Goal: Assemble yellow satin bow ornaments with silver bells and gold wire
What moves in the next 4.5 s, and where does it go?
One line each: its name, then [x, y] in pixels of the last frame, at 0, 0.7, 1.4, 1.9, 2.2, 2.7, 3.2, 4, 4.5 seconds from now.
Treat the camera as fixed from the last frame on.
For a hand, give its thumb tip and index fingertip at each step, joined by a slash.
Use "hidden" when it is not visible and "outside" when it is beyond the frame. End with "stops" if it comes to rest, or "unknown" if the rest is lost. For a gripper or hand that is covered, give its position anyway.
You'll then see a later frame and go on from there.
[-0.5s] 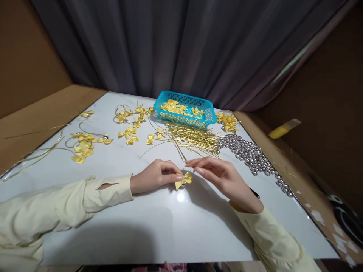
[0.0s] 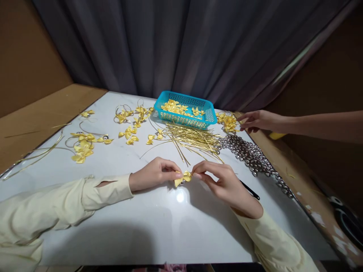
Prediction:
yellow satin bow with silver bell: [183, 178] [182, 178] [183, 180] [183, 172] [183, 173] [182, 173] [183, 163] [189, 183] [185, 180]
thin gold wire: hidden hidden hidden [191, 167] [192, 169] [191, 167] [201, 157] [178, 170] [182, 168]
left hand: [183, 176]/[182, 179] [182, 176]/[182, 179] [183, 174]/[183, 178] [182, 166]/[181, 171] [181, 169]/[182, 172] [180, 169]/[181, 172] [178, 163]/[181, 163] [175, 188]/[175, 191] [177, 188]/[182, 185]
right hand: [198, 174]/[195, 180] [192, 172]/[190, 178] [189, 173]/[190, 180] [196, 165]/[193, 170] [196, 165]/[194, 168] [196, 166]/[192, 168] [219, 157]/[217, 158] [207, 195]/[195, 201] [201, 191]/[189, 192]

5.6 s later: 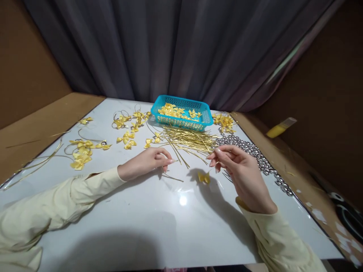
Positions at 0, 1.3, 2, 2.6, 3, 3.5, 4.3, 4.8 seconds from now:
yellow satin bow with silver bell: [204, 178] hidden [185, 170] stops
thin gold wire: [208, 165] [170, 171] [179, 173] [179, 182] [175, 194] [177, 196] [177, 196] [176, 200]
left hand: [174, 161]/[172, 163] [170, 146]/[169, 142] [175, 161]/[167, 169] [176, 173]/[172, 182] [175, 189]/[174, 193] [176, 191]/[175, 202] [172, 192]/[171, 206] [173, 194]/[170, 206]
right hand: [217, 151]/[217, 153] [181, 180]/[173, 177] [197, 168]/[195, 172] [186, 185]/[183, 186] [182, 202]/[183, 204] [183, 202]/[183, 204] [182, 202]/[183, 205] [179, 208]/[179, 210]

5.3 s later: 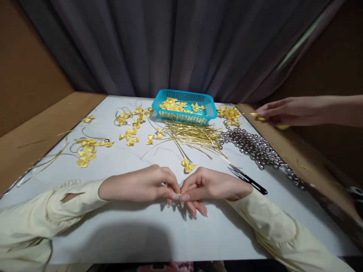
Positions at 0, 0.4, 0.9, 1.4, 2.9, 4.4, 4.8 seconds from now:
yellow satin bow with silver bell: [188, 165] [188, 165] [188, 165] [188, 165] [188, 165] [188, 159] [197, 164]
thin gold wire: [179, 196] [181, 200] [180, 200] [182, 197] [179, 194] [227, 160] [213, 172]
left hand: [175, 195]/[176, 204] [176, 195]/[180, 202] [175, 198]/[178, 207] [175, 197]/[177, 207] [175, 196]/[178, 202] [190, 164]/[183, 165] [189, 169]/[191, 168]
right hand: [180, 200]/[187, 210] [182, 202]/[185, 213] [181, 202]/[185, 216] [184, 203]/[184, 207] [180, 197]/[184, 202] [234, 161]/[232, 168] [223, 179]/[220, 180]

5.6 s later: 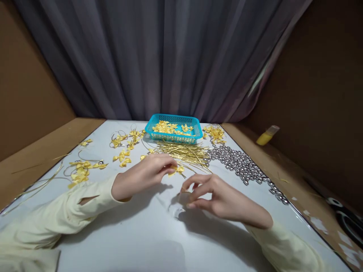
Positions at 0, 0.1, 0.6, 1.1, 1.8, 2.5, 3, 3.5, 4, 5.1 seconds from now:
yellow satin bow with silver bell: [178, 170] [177, 163] [186, 182] [185, 185] [186, 185] [185, 183] [186, 184] [185, 180] [182, 174] [181, 169]
thin gold wire: [183, 197] [185, 197] [183, 190] [179, 194] hidden hidden hidden hidden hidden [185, 178]
left hand: [174, 168]/[175, 173] [173, 163]/[178, 167] [179, 180]/[188, 183] [180, 184]/[189, 187] [185, 187]/[190, 186] [189, 192]/[183, 187] [187, 184]/[183, 192] [185, 179]/[181, 188] [182, 171]/[179, 181] [183, 164]/[176, 178]
right hand: [191, 206]/[188, 213] [196, 207]/[192, 217] [190, 190]/[191, 195] [192, 186]/[193, 192] [192, 184]/[191, 193] [194, 183]/[193, 191] [193, 184]/[193, 192] [199, 178]/[196, 179] [184, 181]/[182, 177] [185, 174]/[183, 177]

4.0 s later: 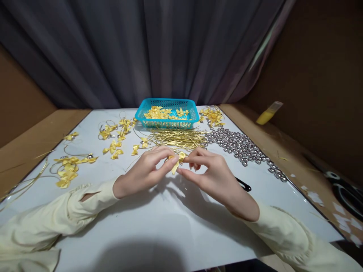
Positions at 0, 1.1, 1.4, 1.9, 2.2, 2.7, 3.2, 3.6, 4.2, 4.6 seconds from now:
yellow satin bow with silver bell: [178, 161] [175, 156] [173, 154] [175, 162] [175, 156] [168, 148] [175, 167] [177, 172] [176, 170] [176, 165]
thin gold wire: hidden [181, 165] [180, 162] [191, 154] [187, 154] [181, 154] [185, 152] [189, 151] hidden hidden
left hand: [176, 159]/[174, 169] [176, 151]/[170, 166] [174, 149]/[170, 161] [176, 160]/[171, 168] [174, 153]/[170, 163] [169, 146]/[164, 155] [176, 163]/[169, 174] [177, 167]/[169, 179] [178, 165]/[173, 177] [177, 162]/[171, 174]
right hand: [180, 168]/[178, 165] [180, 161]/[178, 165] [189, 172]/[186, 174] [220, 136]/[227, 159] [180, 169]/[177, 161] [184, 158]/[184, 151] [222, 143]/[217, 116] [207, 143]/[201, 144] [194, 169]/[182, 175] [192, 165]/[180, 169]

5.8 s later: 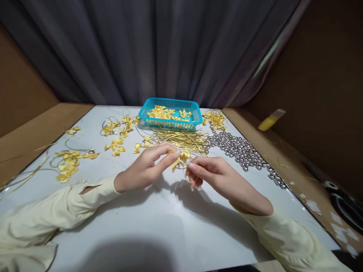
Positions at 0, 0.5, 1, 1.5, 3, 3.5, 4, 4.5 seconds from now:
thin gold wire: [188, 171] [184, 172] [183, 172] [185, 174] [189, 159] [172, 177] stops
left hand: [177, 154]/[175, 166] [178, 157]/[175, 171] [177, 156]/[174, 170] [178, 154]/[174, 169] [175, 151]/[175, 169] [178, 156]/[177, 173] stops
right hand: [187, 165]/[191, 183] [189, 172]/[196, 189] [189, 171]/[192, 181] [188, 178]/[193, 188] [197, 166]/[198, 180] [194, 168]/[192, 180] stops

